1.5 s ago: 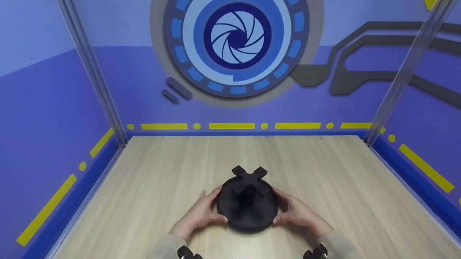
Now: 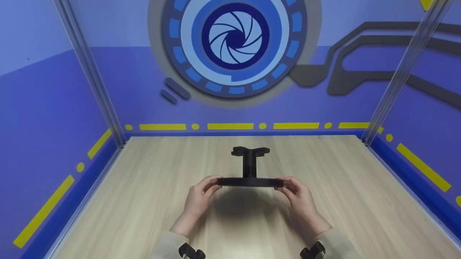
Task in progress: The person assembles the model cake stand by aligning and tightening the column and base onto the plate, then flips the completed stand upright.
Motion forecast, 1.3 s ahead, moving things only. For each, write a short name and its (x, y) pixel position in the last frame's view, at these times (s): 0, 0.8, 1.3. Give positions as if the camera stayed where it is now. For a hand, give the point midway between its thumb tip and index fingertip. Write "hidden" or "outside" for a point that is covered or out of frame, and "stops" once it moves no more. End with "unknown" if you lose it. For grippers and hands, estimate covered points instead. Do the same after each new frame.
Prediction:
left hand: (224, 184) (223, 174) (223, 174)
right hand: (280, 187) (281, 178) (279, 174)

